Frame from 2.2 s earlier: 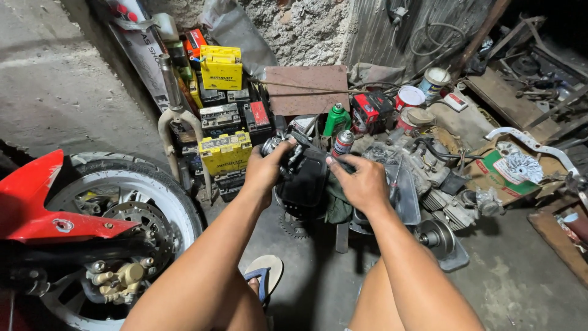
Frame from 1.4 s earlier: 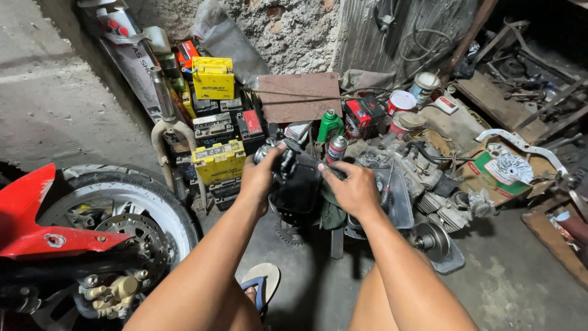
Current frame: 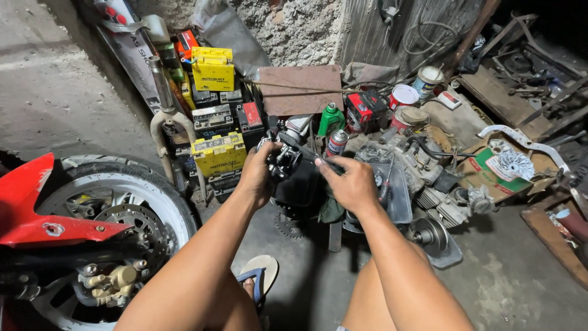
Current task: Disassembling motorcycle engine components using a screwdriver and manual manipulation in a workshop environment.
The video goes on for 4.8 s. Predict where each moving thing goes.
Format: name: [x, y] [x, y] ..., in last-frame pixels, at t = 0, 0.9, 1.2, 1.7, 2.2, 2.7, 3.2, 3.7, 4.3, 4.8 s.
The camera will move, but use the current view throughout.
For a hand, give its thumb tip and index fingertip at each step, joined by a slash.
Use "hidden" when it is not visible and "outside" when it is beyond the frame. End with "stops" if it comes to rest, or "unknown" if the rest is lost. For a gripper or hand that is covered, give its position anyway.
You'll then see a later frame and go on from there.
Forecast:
metal carburetor: [283, 157] [281, 151] [283, 151] [281, 152] [282, 155] [282, 155] [278, 152] [276, 155] [273, 156] [267, 153]
left hand: [284, 144]/[276, 146] [272, 141]/[279, 141] [278, 136]/[273, 143] [267, 132]/[263, 145] [276, 128]/[269, 138] [266, 133]/[260, 148] [261, 125]/[258, 145] [264, 116]/[266, 136] [259, 127]/[269, 133] [244, 120]/[256, 133]

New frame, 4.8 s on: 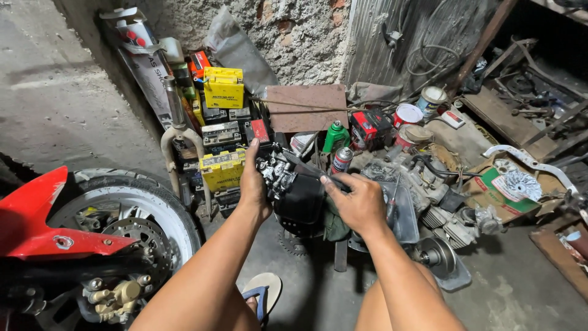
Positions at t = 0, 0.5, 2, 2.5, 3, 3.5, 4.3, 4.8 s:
metal carburetor: [276, 170] [276, 170] [284, 165] [291, 166] [289, 161] [286, 160] [287, 157] [299, 161]
dark-handled cleaning brush: [314, 173] [315, 173] [317, 172] [325, 170] [323, 166] [313, 165] [321, 164] [327, 167]
left hand: [255, 138]/[265, 151] [252, 147]/[274, 149] [263, 133]/[275, 149] [284, 140]/[271, 157] [278, 139]/[269, 156] [276, 138]/[263, 156] [275, 134]/[262, 155] [291, 139]/[282, 154]
right hand: [326, 184]/[330, 181] [324, 182]/[327, 181] [329, 182]/[331, 182] [340, 181]/[340, 181] [337, 178]/[337, 178] [327, 175]/[327, 173] [336, 176]/[335, 174] [338, 178]/[337, 176]

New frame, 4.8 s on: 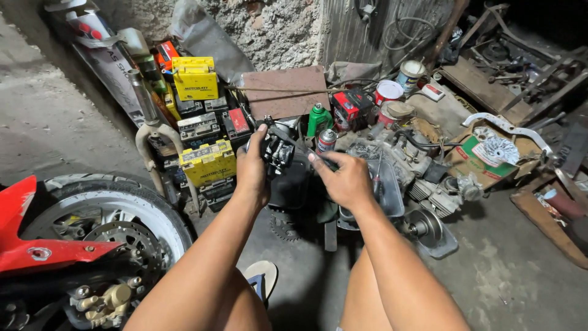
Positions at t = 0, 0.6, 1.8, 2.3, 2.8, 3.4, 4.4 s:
metal carburetor: [277, 147] [267, 148] [268, 149] [271, 149] [283, 150] [294, 150] [287, 144]
dark-handled cleaning brush: [305, 150] [293, 150] [299, 154] [300, 152] [309, 156] [321, 163] [315, 153]
left hand: [265, 125]/[259, 141] [258, 126]/[242, 145] [258, 128]/[249, 145] [261, 127]/[253, 144] [275, 122]/[266, 138] [287, 126]/[274, 140] [277, 125]/[265, 139]
right hand: [317, 161]/[317, 159] [304, 158]/[304, 157] [311, 165]/[312, 162] [313, 162]/[314, 160] [317, 161]/[318, 160] [325, 169]/[326, 168] [327, 161]/[330, 161]

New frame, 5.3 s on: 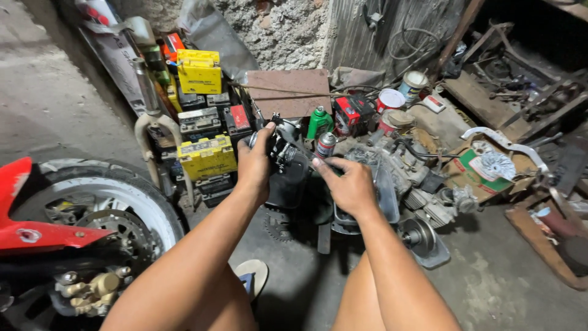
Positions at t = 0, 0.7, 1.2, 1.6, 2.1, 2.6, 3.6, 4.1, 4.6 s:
metal carburetor: [283, 143] [268, 144] [275, 150] [274, 146] [272, 145] [259, 148] [273, 145] [272, 149] [281, 151]
dark-handled cleaning brush: [310, 154] [301, 152] [304, 158] [314, 154] [300, 152] [296, 153] [310, 151] [305, 152] [312, 155]
left hand: [274, 121]/[261, 135] [260, 118]/[248, 135] [263, 132]/[252, 143] [259, 129]/[251, 142] [265, 125]/[248, 136] [259, 123]/[243, 138] [264, 119]/[257, 136] [261, 127]/[252, 141] [270, 127]/[261, 141]

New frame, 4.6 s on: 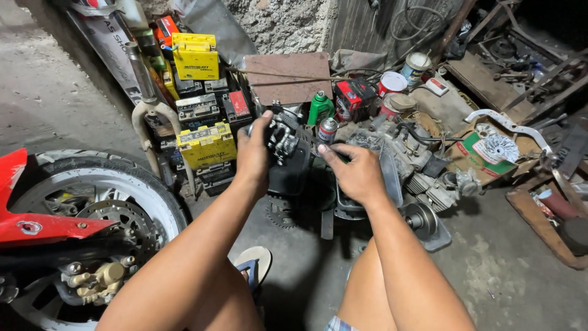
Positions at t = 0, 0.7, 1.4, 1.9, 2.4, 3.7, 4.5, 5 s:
metal carburetor: [282, 137] [280, 136] [283, 139] [276, 136] [268, 130] [267, 129] [276, 136] [279, 139]
left hand: [270, 112]/[261, 127] [262, 120]/[253, 133] [271, 117]/[262, 130] [264, 111]/[256, 127] [252, 106]/[249, 123] [251, 105]/[263, 115] [261, 109]/[259, 126] [264, 114]/[258, 129]
right hand: [326, 149]/[326, 150] [314, 149]/[316, 150] [315, 150]/[316, 151] [314, 149]/[316, 152] [319, 149]/[321, 151] stops

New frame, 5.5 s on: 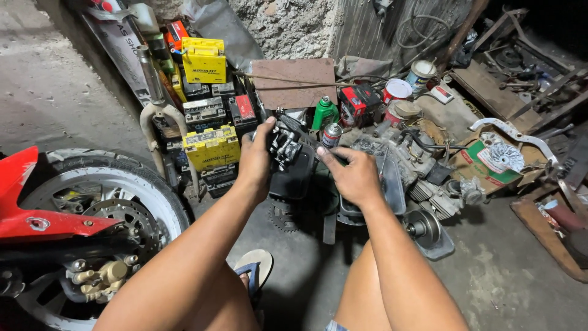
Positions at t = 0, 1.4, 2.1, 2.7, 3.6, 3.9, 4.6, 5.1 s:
metal carburetor: [285, 143] [282, 140] [287, 141] [284, 139] [288, 139] [279, 134] [275, 133] [273, 129]
left hand: [270, 119]/[264, 134] [264, 121]/[258, 134] [268, 122]/[261, 135] [271, 116]/[264, 131] [277, 118]/[266, 131] [264, 117]/[258, 131] [258, 116]/[253, 131] [258, 105]/[256, 123]

